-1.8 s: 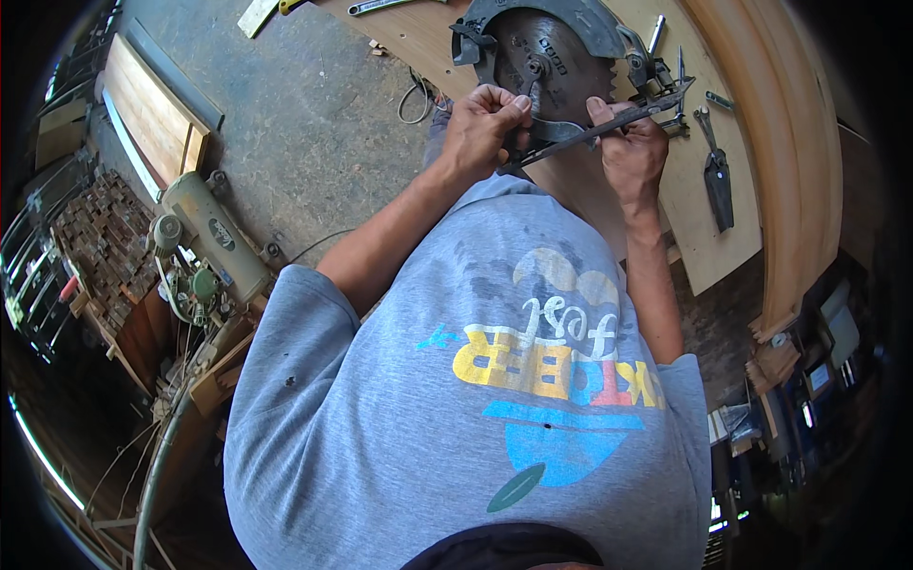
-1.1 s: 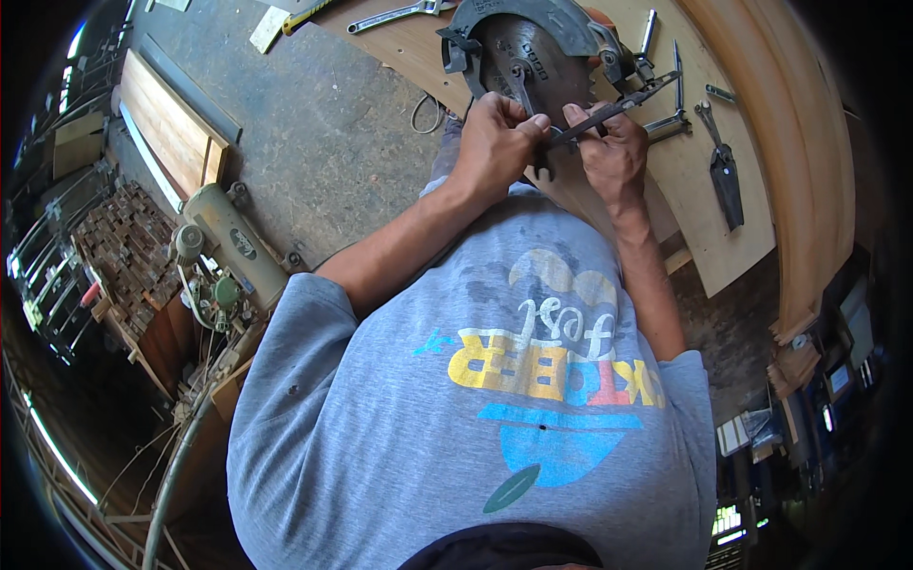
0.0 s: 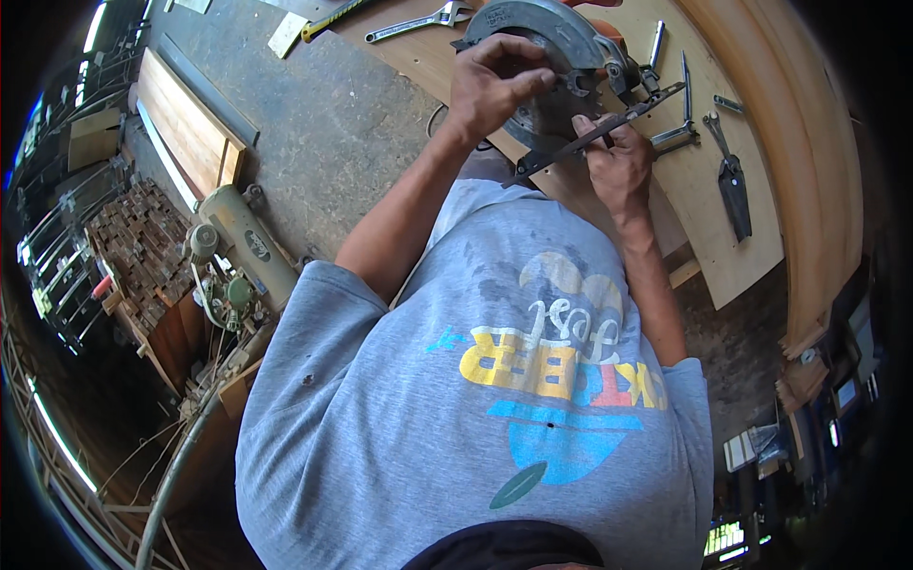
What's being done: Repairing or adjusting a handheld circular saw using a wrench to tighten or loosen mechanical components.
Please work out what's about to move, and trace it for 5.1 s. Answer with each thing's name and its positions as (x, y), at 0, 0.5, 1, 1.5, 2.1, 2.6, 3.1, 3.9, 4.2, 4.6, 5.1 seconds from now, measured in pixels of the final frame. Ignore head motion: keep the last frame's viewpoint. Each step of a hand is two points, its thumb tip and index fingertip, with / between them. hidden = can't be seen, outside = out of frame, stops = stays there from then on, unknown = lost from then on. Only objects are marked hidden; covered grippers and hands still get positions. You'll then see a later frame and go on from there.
thin dark metal wrench: (556, 77) (544, 65) (529, 51) (539, 58) (499, 58) (485, 75) (488, 96) (542, 136) (552, 123) (567, 126) (488, 57)
left hand: (550, 77)/(546, 56) (535, 64)/(534, 51) (529, 43)/(545, 28) (548, 47)/(569, 41) (500, 27)/(489, 10) (460, 66)/(452, 66) (466, 96)/(472, 103) (560, 203)/(540, 194) (563, 157)/(553, 138) (573, 130)/(579, 114) (494, 20)/(473, 13)

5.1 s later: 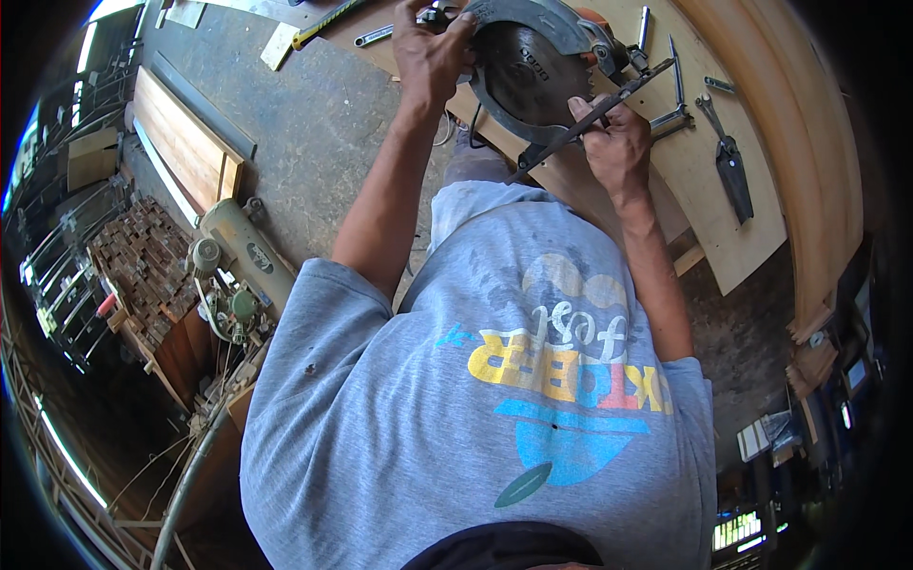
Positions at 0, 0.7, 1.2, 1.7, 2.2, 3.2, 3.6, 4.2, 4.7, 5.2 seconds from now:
thin dark metal wrench: (474, 51) (466, 74) (513, 119) (467, 107) (474, 67) (474, 78) (471, 83) (521, 121) (550, 123) (505, 85)
left hand: (476, 13)/(455, 9) (439, 60)/(430, 66) (510, 143)/(507, 166) (451, 119)/(459, 113) (441, 68)/(451, 66) (459, 90)/(468, 84) (458, 90)/(466, 85) (525, 138)/(528, 142) (566, 157)/(558, 128) (583, 144)/(557, 113)
right hand: (577, 104)/(582, 119) (571, 103)/(578, 116) (568, 109)/(572, 114) (571, 109)/(574, 115) (575, 106)/(584, 127) (573, 106)/(585, 126) (573, 103)/(587, 124) (574, 103)/(584, 120) (578, 113)/(577, 111) (565, 124)/(563, 113)

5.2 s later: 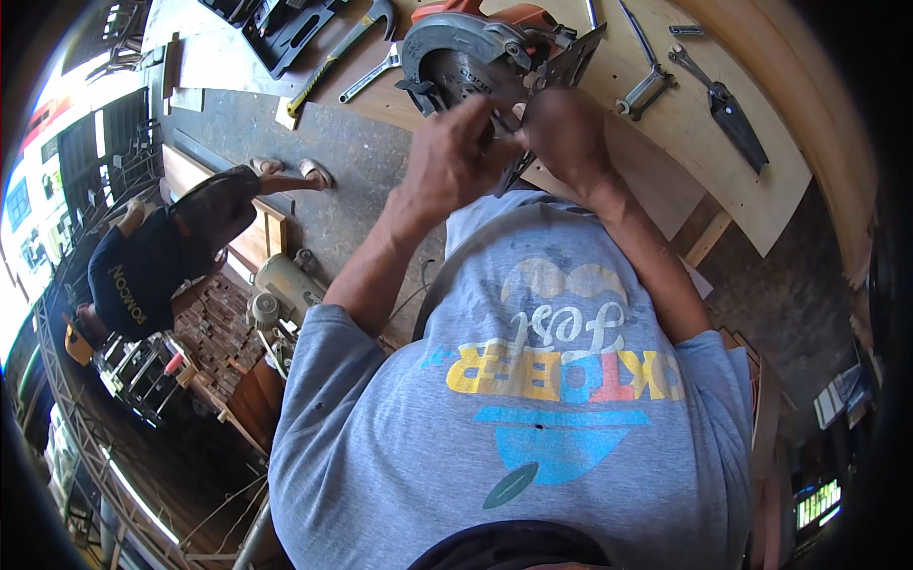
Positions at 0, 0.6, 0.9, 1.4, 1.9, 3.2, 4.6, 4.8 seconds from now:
orange and grey circular saw: (489, 68) (483, 80) (481, 84) (480, 85) (486, 86) (486, 83) (494, 70) (493, 71)
thin dark metal wrench: (462, 109) (410, 89) (413, 101) (458, 137) (418, 110) (477, 140) (416, 63) (410, 83)
left hand: (537, 144)/(508, 122) (374, 50)/(377, 59) (373, 81)/(378, 90) (430, 141)/(443, 149) (383, 109)/(387, 113) (458, 148)/(468, 156) (396, 18)/(400, 42) (374, 46)/(384, 66)
right hand: (530, 127)/(524, 118) (532, 124)/(520, 119) (530, 123)/(520, 120) (520, 117)/(531, 125) (528, 118)/(536, 120) (528, 109)/(543, 122) (525, 121)/(519, 112) (531, 120)/(528, 117)

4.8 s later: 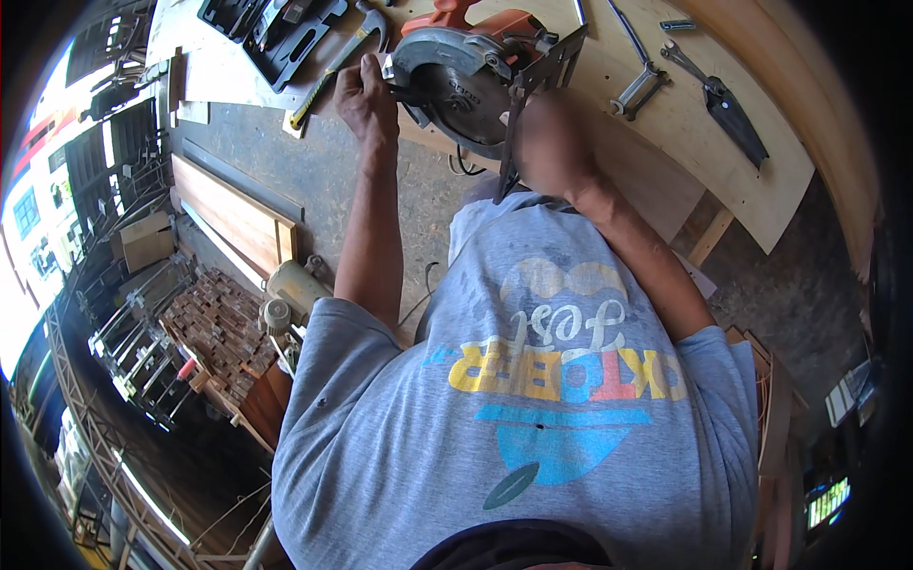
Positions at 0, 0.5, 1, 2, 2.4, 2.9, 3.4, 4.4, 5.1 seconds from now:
orange and grey circular saw: (482, 80) (480, 85) (475, 83) (500, 65) (496, 66) (487, 67) (478, 77) (473, 52) (472, 53)
thin dark metal wrench: (405, 94) (436, 136) (431, 165) (384, 113) (373, 114) (376, 112) (424, 106) hidden hidden
left hand: (367, 61)/(379, 79) (406, 133)/(421, 146) (398, 156)/(408, 171) (359, 119)/(356, 109) (353, 117)/(353, 107) (352, 116)/(347, 104) (422, 106)/(417, 95) (500, 114)/(508, 111) (485, 112)/(487, 101)
right hand: (522, 126)/(518, 124) (523, 126)/(512, 119) (519, 133)/(517, 130) (497, 139)/(498, 119) (496, 140)/(502, 132) (495, 148)/(495, 131) (504, 119)/(507, 111) (519, 109)/(525, 113) (520, 107)/(527, 105)

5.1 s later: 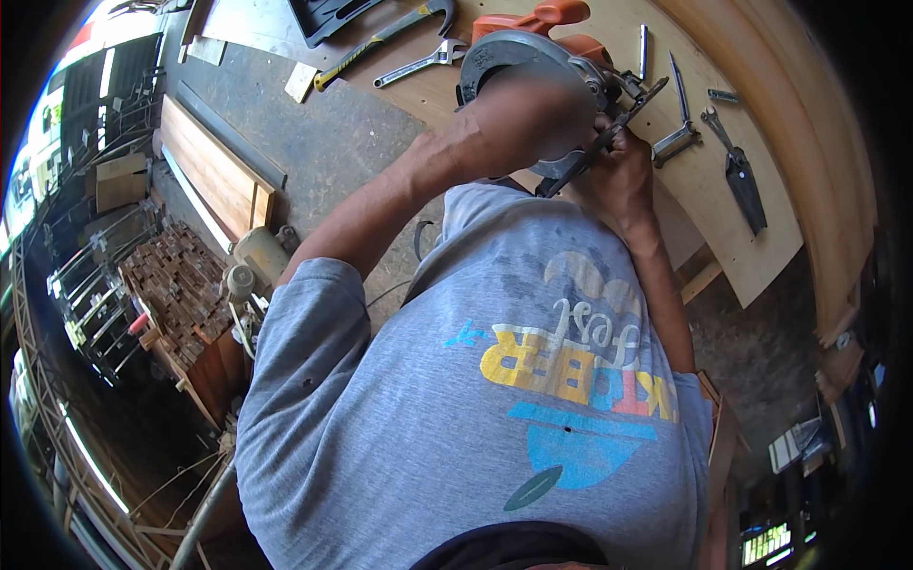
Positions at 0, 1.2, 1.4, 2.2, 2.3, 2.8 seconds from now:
orange and grey circular saw: (549, 68) (556, 95) (553, 95) (552, 96) (554, 97) (546, 89)
thin dark metal wrench: hidden (511, 76) (502, 82) (499, 87) (500, 89) (448, 46)
left hand: (554, 131)/(562, 122) (524, 74)/(501, 42) (502, 67)/(471, 45) (500, 67)/(477, 51) (497, 66)/(473, 52) (439, 36)/(422, 38)

